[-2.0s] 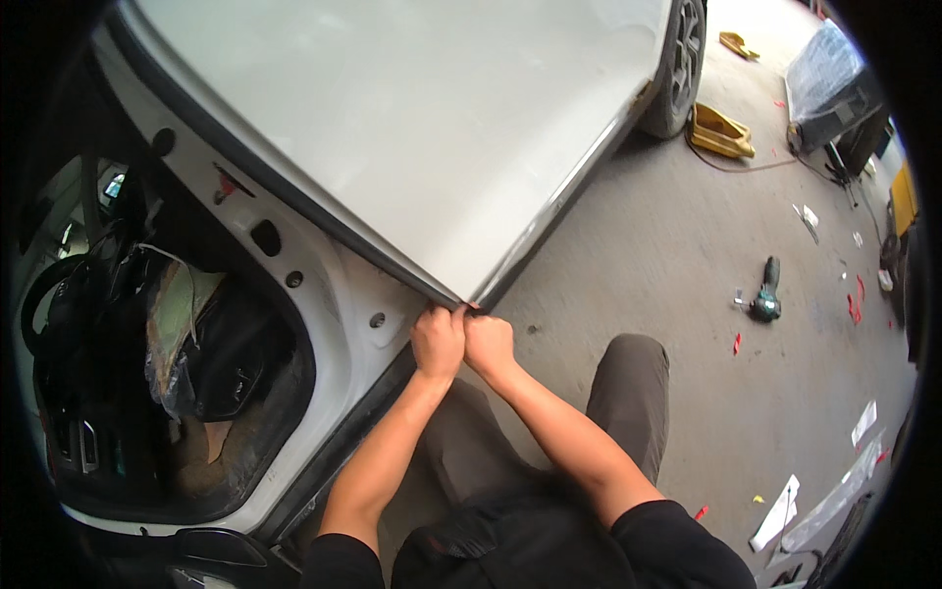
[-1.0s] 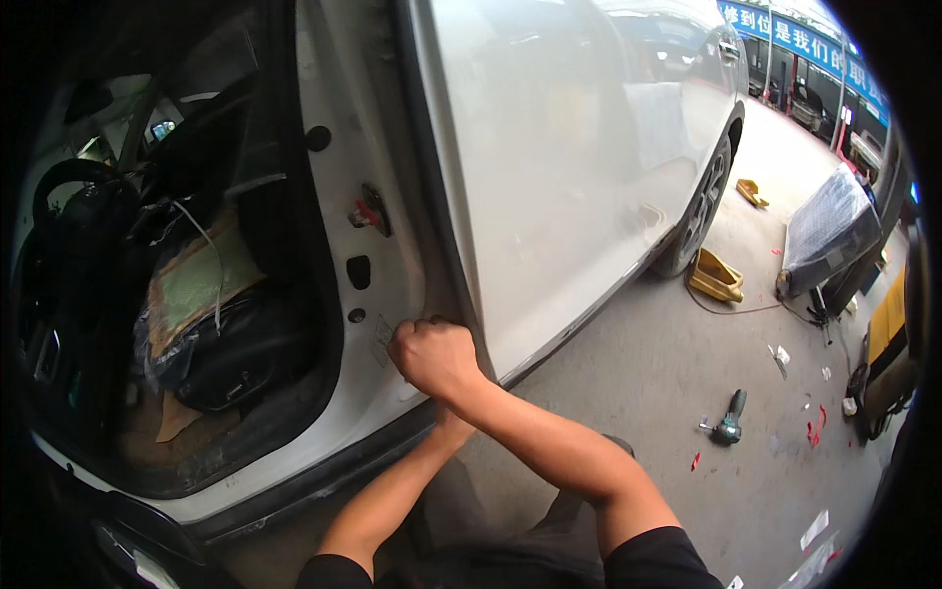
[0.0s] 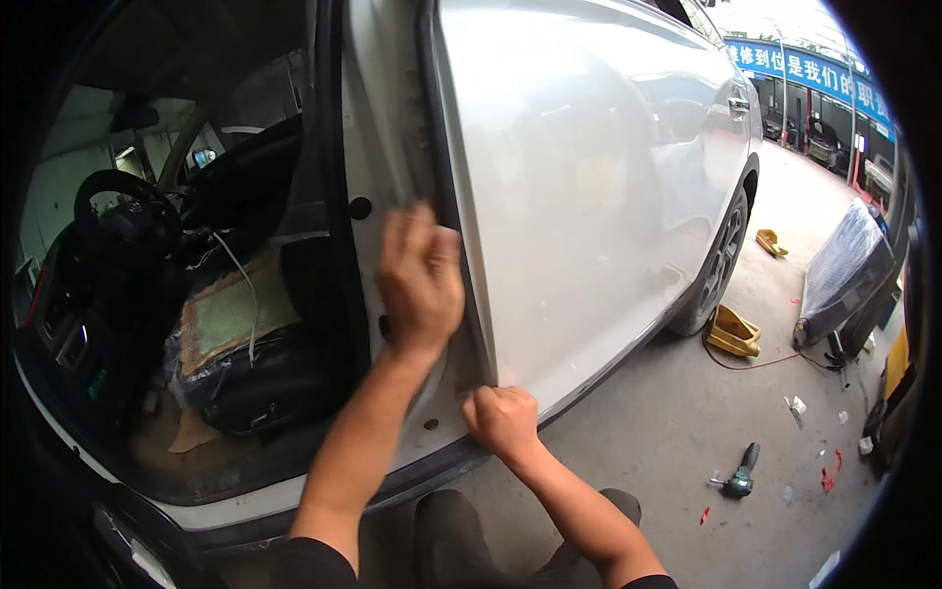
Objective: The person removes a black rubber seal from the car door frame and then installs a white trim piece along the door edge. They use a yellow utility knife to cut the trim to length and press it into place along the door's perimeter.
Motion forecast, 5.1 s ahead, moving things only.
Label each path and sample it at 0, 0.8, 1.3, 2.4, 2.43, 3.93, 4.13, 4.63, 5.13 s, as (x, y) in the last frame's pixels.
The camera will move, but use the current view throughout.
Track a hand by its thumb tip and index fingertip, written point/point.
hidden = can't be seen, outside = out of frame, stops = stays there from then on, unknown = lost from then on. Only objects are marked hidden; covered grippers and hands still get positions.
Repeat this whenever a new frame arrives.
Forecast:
left hand: (428, 220)/(421, 215) (416, 136)/(434, 175) (431, 135)/(439, 169) outside outside outside (450, 40)/outside (429, 145)/(371, 60) (472, 260)/(364, 170)
right hand: (472, 394)/(488, 412) (471, 396)/(487, 413) (391, 374)/(399, 379) (412, 365)/(419, 367) (414, 365)/(421, 367) (410, 375)/(426, 372) (398, 382)/(414, 378) (428, 489)/(449, 481) (439, 537)/(460, 535)

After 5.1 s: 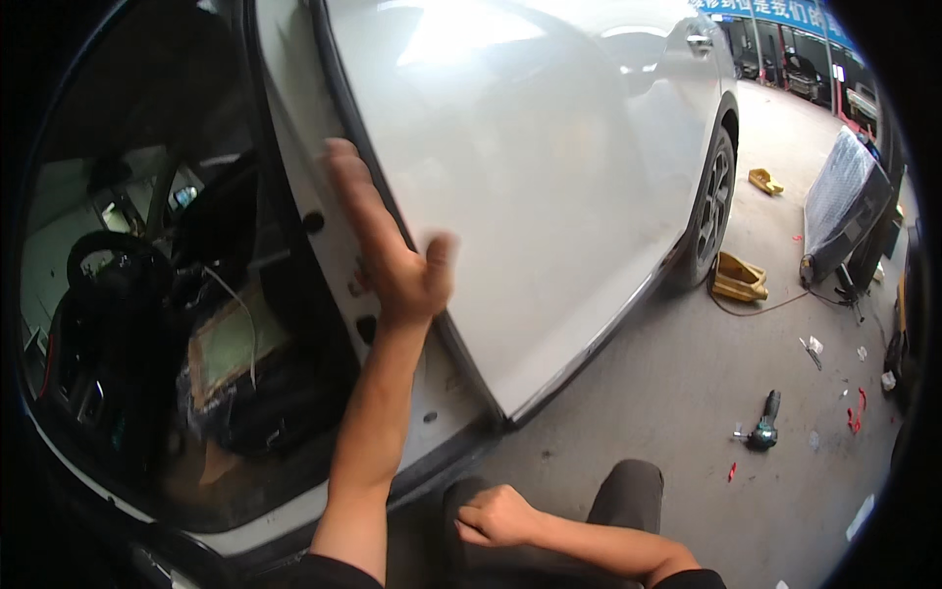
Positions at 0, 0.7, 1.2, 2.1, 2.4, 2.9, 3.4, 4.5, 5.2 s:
left hand: (412, 254)/(297, 192) (379, 367)/(294, 312) (449, 332)/(361, 274) (436, 351)/(331, 305) (465, 311)/(352, 235) (266, 288)/(178, 229) (479, 286)/(361, 219) (519, 411)/(448, 376) (474, 433)/(452, 406)
right hand: (455, 524)/(476, 520) (460, 546)/(478, 544) (457, 543)/(475, 544) (465, 547)/(485, 548) (469, 543)/(489, 545) (474, 537)/(493, 539) (471, 541)/(492, 543) (498, 549)/(516, 554) (488, 554)/(506, 558)

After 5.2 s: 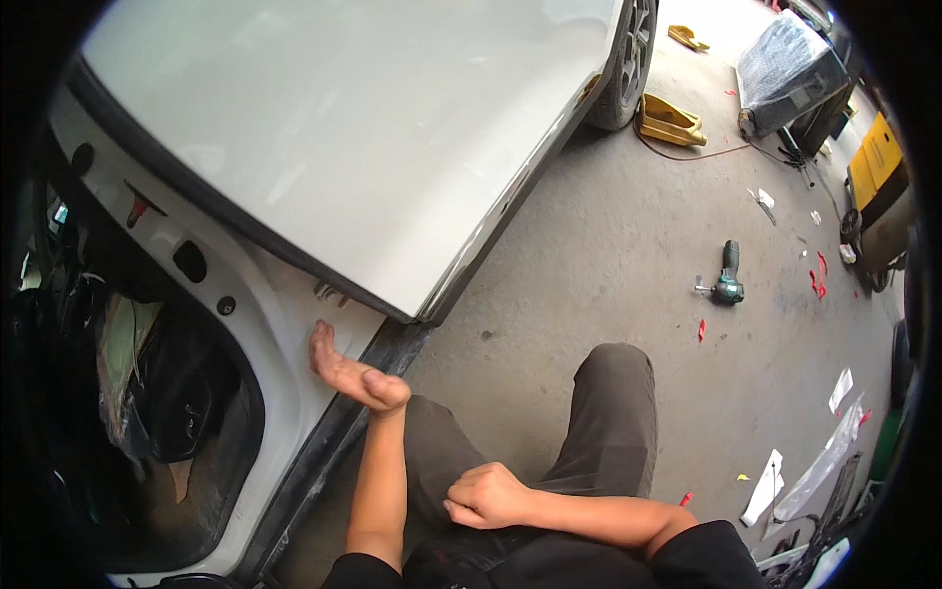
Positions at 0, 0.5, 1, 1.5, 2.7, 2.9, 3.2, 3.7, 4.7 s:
left hand: (368, 361)/(330, 332) (371, 311)/(370, 301) (386, 312)/(379, 305) (397, 329)/(403, 315) (422, 325)/(416, 308) (420, 324)/(419, 309) (438, 348)/(427, 325) (163, 377)/(154, 383) unknown
right hand: (449, 503)/(472, 500) (476, 495)/(496, 494) (465, 492)/(485, 490) (447, 356)/(451, 337) (454, 333)/(451, 313) (451, 329)/(450, 307) (465, 347)/(463, 331) (426, 420)/(419, 396) unknown

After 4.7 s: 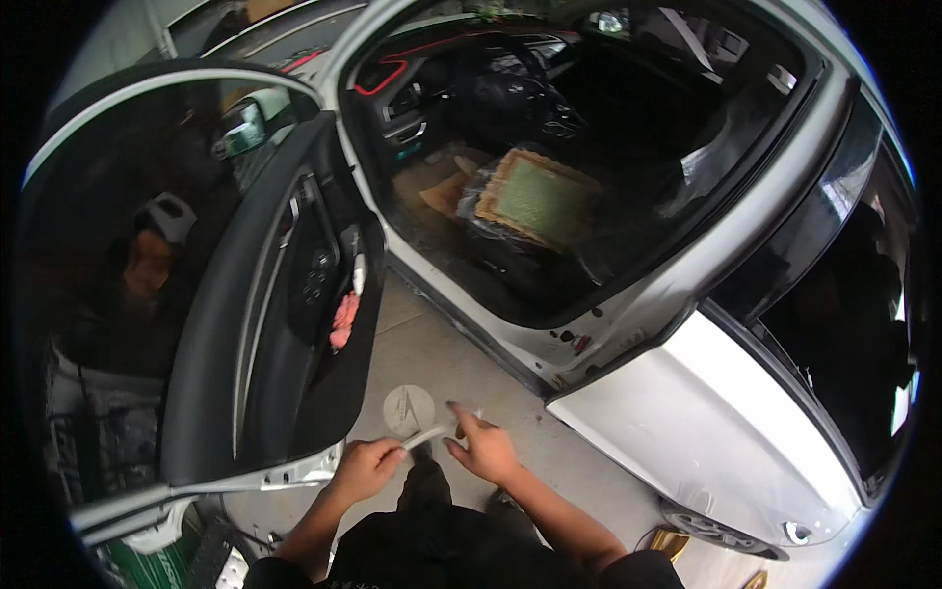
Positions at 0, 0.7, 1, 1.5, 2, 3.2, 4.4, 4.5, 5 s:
long white trim strip: (422, 437) (354, 492) (392, 473) (446, 432) (455, 411) (245, 549) (186, 506) stops
left hand: (401, 452)/(399, 452) (354, 500)/(360, 488) (371, 471)/(379, 476) (409, 498)/(408, 502) (418, 461)/(419, 467) (250, 540)/(249, 535) (190, 507)/(178, 492) stops
right hand: (450, 445)/(454, 414) (378, 498)/(383, 490) (395, 491)/(395, 484) (442, 425)/(446, 423) (447, 415)/(452, 417) (284, 539)/(280, 528) (209, 523)/(213, 518) (204, 519)/(210, 516) (195, 514)/(203, 517)

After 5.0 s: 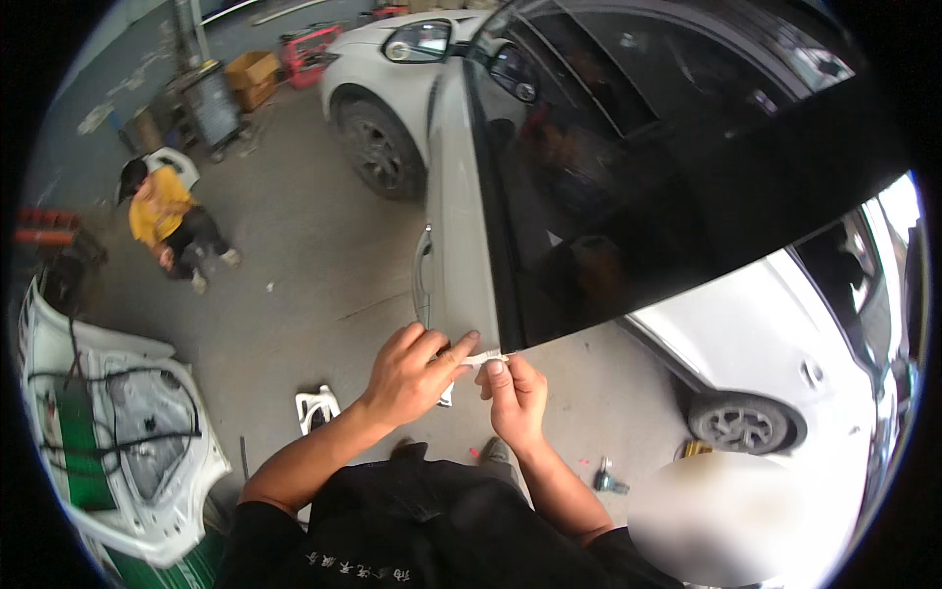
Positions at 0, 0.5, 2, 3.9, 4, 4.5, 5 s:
long white trim strip: (480, 358) (465, 365) (331, 342) (456, 394) (459, 395) (428, 385) (458, 359)
left hand: (458, 367)/(470, 339) (442, 381)/(436, 370) (283, 271)/(299, 272) (350, 408)/(356, 414) (346, 405)/(350, 409) (358, 327)/(369, 323) (455, 368)/(456, 349)
right hand: (492, 362)/(484, 374) (503, 358)/(488, 365) (423, 432)/(419, 423) (488, 384)/(488, 383) (489, 384)/(489, 384) (459, 373)/(466, 376) (454, 365)/(463, 366)

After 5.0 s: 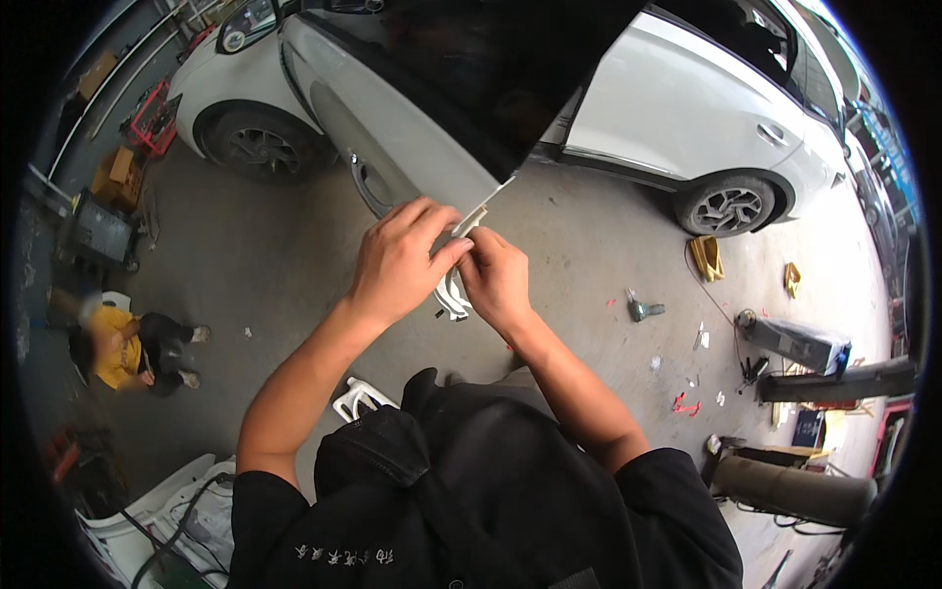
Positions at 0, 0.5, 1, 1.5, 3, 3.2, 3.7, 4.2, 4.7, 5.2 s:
long white trim strip: (459, 236) (454, 268) (462, 216) (477, 202) (484, 268) (477, 271) (475, 265) (504, 298) (502, 324) (471, 345)
left hand: (462, 240)/(452, 221) (467, 230)/(457, 222) (461, 227)/(453, 213) (473, 211)/(466, 200) (470, 335)/(464, 337) (471, 310)/(458, 317) (459, 296)/(447, 299) (480, 342)/(471, 341) (415, 382)/(411, 380) (432, 344)/(430, 340)
right hand: (457, 248)/(466, 244) (448, 246)/(462, 248) (448, 245)/(462, 255) (456, 232)/(466, 239) (503, 207)/(500, 202) (504, 207)/(501, 202) (501, 210)/(497, 203) (538, 233)/(536, 237) (643, 247)/(640, 251) (512, 337)/(509, 320)

